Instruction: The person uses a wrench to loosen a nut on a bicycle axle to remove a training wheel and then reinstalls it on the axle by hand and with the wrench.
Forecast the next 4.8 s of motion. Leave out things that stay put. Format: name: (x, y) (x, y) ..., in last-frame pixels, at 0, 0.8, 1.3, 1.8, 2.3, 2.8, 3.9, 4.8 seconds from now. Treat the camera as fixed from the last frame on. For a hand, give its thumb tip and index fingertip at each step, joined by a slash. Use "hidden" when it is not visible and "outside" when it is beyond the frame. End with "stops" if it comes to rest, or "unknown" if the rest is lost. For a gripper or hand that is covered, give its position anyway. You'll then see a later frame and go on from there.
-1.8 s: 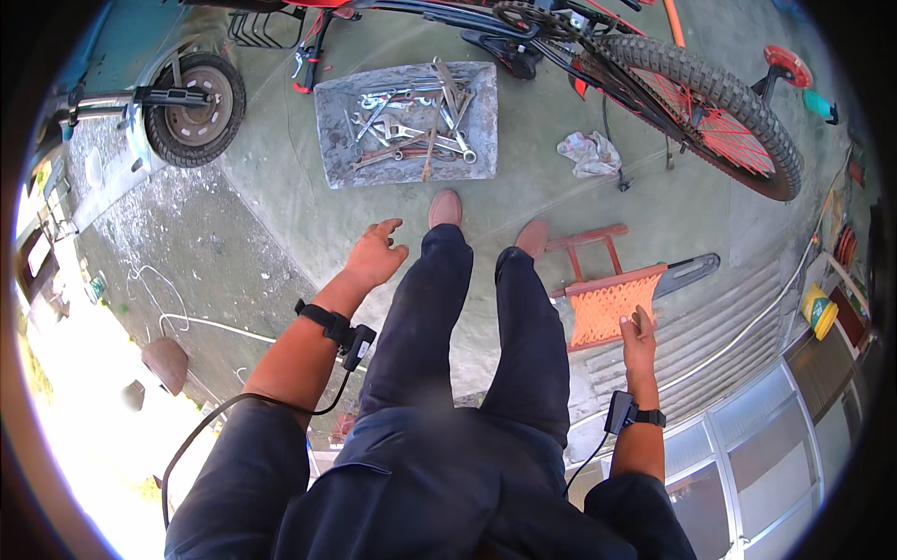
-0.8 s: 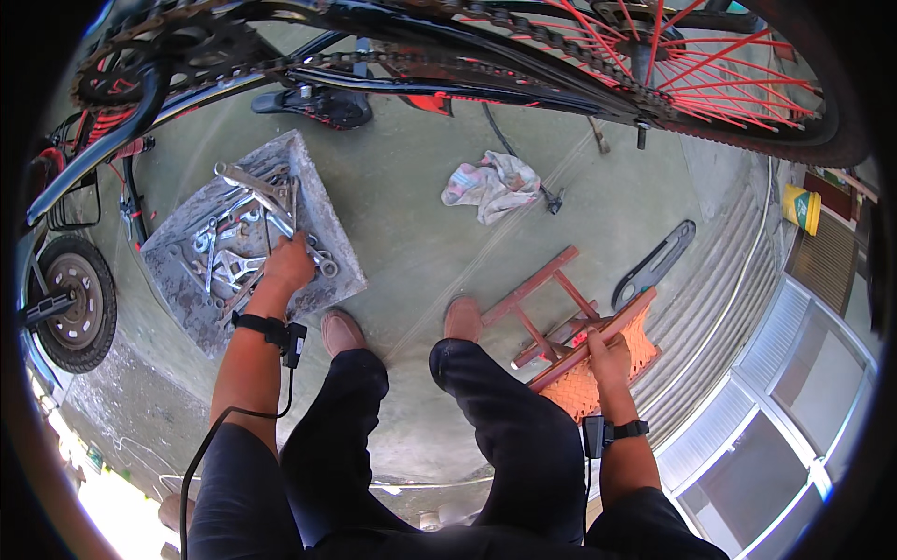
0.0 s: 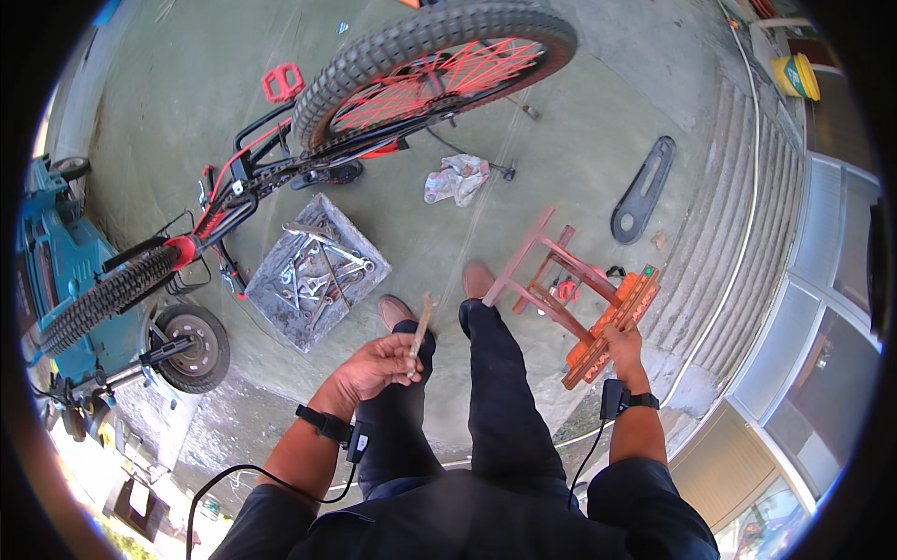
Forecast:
wooden folding stool with orange woven seat: (582, 305) (719, 238) (715, 30) outside (588, 42) (627, 66) (628, 47) (598, 61)
silver open-end wrench: (421, 333) (565, 238) (632, 95) (630, 124) (638, 141) (666, 143) (681, 127) (580, 177)
left hand: (410, 362)/(419, 345) (560, 287)/(571, 280) (646, 121)/(649, 127) (660, 135)/(653, 135) (662, 142)/(658, 136) (685, 138)/(682, 134) (697, 131)/(706, 143) (590, 164)/(590, 153)
right hand: (606, 327)/(610, 325) (735, 250)/(736, 253) (736, 51)/(741, 53) (638, 10)/outside (639, 57)/(623, 54) (665, 50)/(654, 41) (678, 27)/(671, 20) (642, 63)/(634, 68)

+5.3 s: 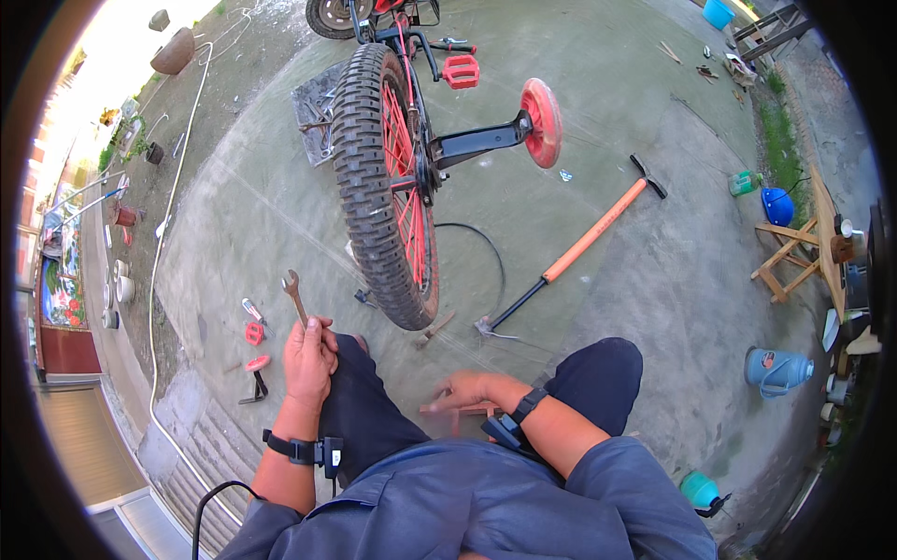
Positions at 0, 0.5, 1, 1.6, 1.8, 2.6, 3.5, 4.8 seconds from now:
silver open-end wrench: (297, 301) (309, 285) (301, 287) (445, 343) (483, 318) (486, 231) (462, 211) (472, 206)
red and black bicycle: (395, 119) (395, 119) (395, 119) (395, 119) (395, 119) (387, 121) (389, 154) (389, 162)
left hand: (311, 318)/(327, 324) (321, 303)/(338, 309) (303, 309)/(330, 314) (440, 367)/(444, 379) (474, 349)/(475, 359) (413, 283)/(374, 235) (409, 283)/(375, 236) (407, 273)/(374, 229)
right hand: (434, 410)/(433, 398) (517, 378)/(514, 355) (487, 355)/(479, 334) (464, 353)/(441, 338) (487, 329)/(464, 327) (481, 218)/(471, 218) (454, 197)/(454, 187) (478, 209)/(464, 208)

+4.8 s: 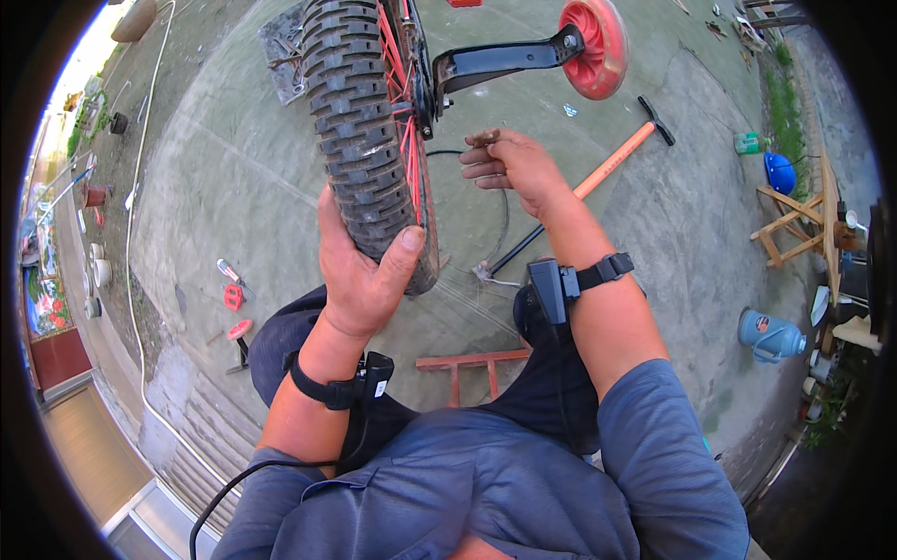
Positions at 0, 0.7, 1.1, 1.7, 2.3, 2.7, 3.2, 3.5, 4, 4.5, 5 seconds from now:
silver open-end wrench: (479, 140) (481, 148) (475, 147) (475, 148) (480, 149) (468, 144) (553, 184) (618, 208) (431, 191) (136, 243) (138, 192)
red and black bicycle: (381, 84) (381, 86) (381, 89) (382, 90) (382, 90) (385, 89) (335, 62) (320, 64) (298, 63) (298, 63) (309, 60)
left hand: (412, 230)/(364, 171) (411, 225)/(364, 167) (412, 227)/(367, 169) (422, 229)/(362, 163) (415, 226)/(370, 170) (426, 231)/(362, 167) (465, 216)/(378, 144) (458, 209)/(381, 140) (384, 299)/(376, 235) (243, 212)/(280, 214) (217, 181)/(229, 191)
right hand: (488, 143)/(469, 141) (490, 166)/(489, 138) (487, 166)/(484, 142) (498, 158)/(486, 142) (514, 157)/(491, 140) (518, 160)/(495, 137) (597, 197)/(584, 164) (643, 203)/(629, 189) (498, 164)/(493, 130) (353, 97)/(352, 45) (337, 52)/outside

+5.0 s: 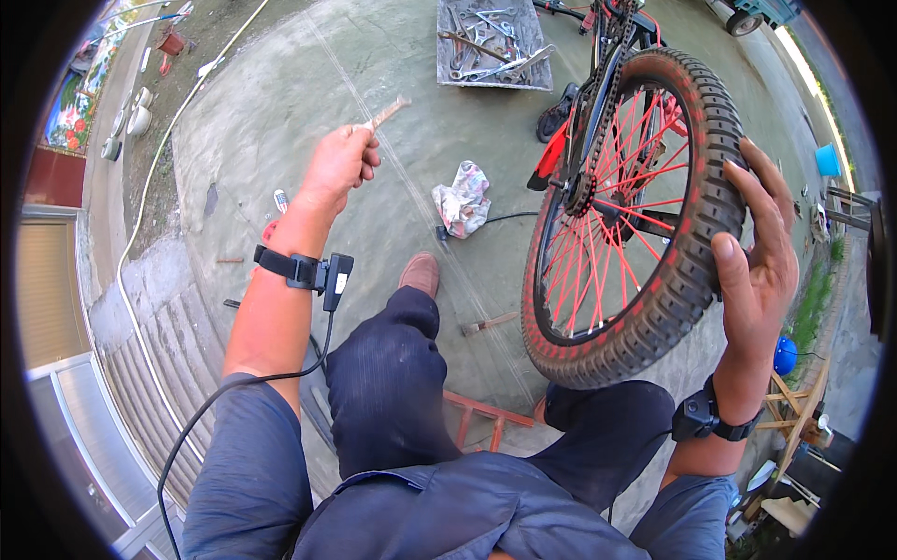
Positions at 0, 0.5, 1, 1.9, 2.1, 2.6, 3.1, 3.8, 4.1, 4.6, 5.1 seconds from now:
silver open-end wrench: (381, 118) (417, 150) (456, 100) (465, 88) (470, 85) (324, 230) stops
gray tool tray: (492, 42) (492, 42) (492, 42) (492, 42) (492, 42) (495, 49) (486, 56) (410, 122) (377, 171) stops
red and black bicycle: (617, 133) (593, 96) (596, 92) (622, 132) (623, 130) (623, 127) (623, 130) (601, 115) (595, 113) (589, 109) (609, 156)
left hand: (369, 128)/(374, 145) (414, 144)/(417, 157) (458, 100)/(460, 109) (464, 92)/(457, 91) (463, 88)/(455, 88) (457, 84)/(456, 87) (436, 95)/(432, 96) (329, 190)/(323, 195) (299, 248)/(305, 251) (312, 271)/(308, 277) (345, 315)/(343, 313)
right hand: (719, 232)/(734, 168) (751, 209)/(761, 147) (782, 233)/(787, 160) (816, 228)/(808, 211) unknown

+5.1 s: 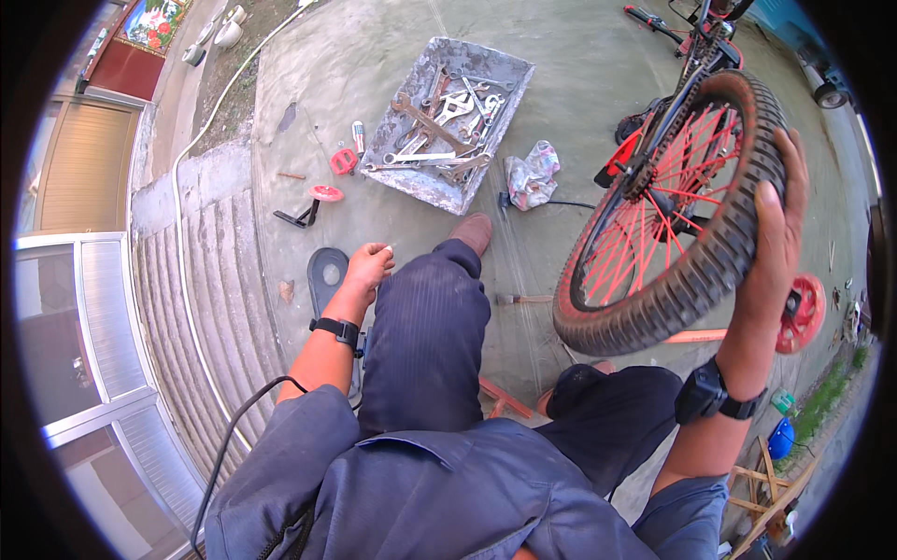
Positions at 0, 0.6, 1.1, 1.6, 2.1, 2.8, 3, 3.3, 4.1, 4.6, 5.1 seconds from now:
rusty open-end wrench: (436, 95) (436, 95) (436, 95) (436, 95) (436, 95) (445, 86) (447, 88) (448, 80) (585, 145) (674, 453) (566, 473)
red and black bicycle: (673, 147) (663, 126) (677, 133) (704, 149) (707, 150) (708, 154) (709, 154) (692, 149) (723, 167) (769, 196) (769, 196)
left hand: (390, 248)/(388, 247) (411, 146)/(406, 142) (444, 105)/(433, 99) (448, 104)/(439, 101) (442, 105)/(439, 104) (447, 109)/(447, 105) (447, 107)/(448, 103) (442, 96)/(438, 86) (554, 186)/(576, 170) (619, 437)/(647, 407) (564, 442)/(572, 431)
right hand: (770, 186)/(778, 135) (776, 216)/(791, 160) (796, 266)/(822, 222) (810, 301)/(837, 264) (809, 293)/(836, 263) (809, 314)/(838, 283) (808, 311)/(838, 278) (806, 279)/(836, 249) (717, 229)/(767, 177) (685, 462)/(756, 412) (558, 455)/(553, 428)

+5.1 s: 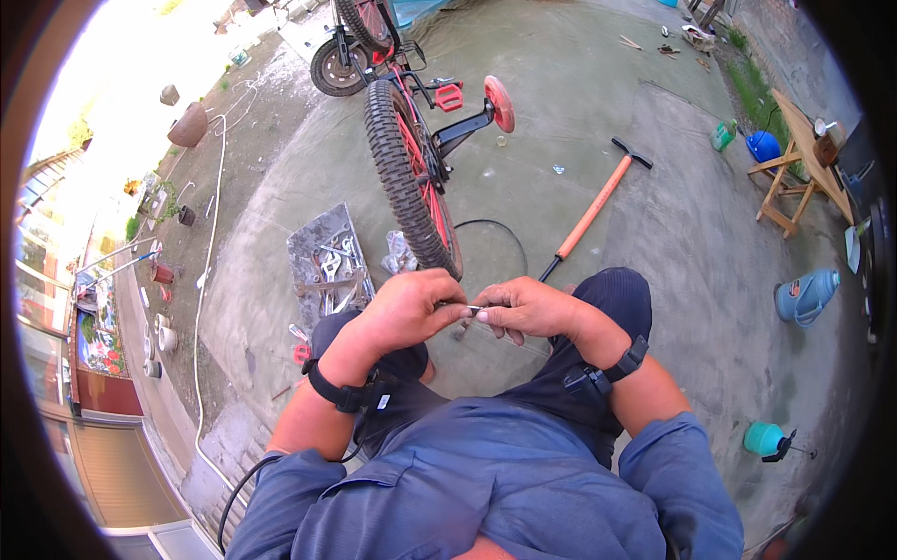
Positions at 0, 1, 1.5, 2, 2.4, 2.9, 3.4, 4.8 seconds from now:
rusty open-end wrench: (472, 309) (476, 190) (466, 178) (458, 178) (457, 181) (451, 182) (461, 191) (458, 201)
red and black bicycle: (406, 119) (405, 136) (405, 138) (404, 137) (405, 136) (404, 137) (396, 140) (411, 142)
left hand: (459, 303)/(455, 294) (438, 229)/(422, 216) (438, 230)/(423, 215) (427, 215)/(416, 202) (422, 196)/(415, 188) (401, 179)/(404, 175) (392, 173)/(399, 173) (374, 123)/(387, 133)
right hand: (481, 319)/(473, 317) (477, 194)/(475, 198) (461, 173)/(464, 181) (450, 185)/(454, 186) (454, 193)/(461, 193) (447, 186)/(453, 193) (455, 184)/(453, 188) (451, 184)/(446, 186)

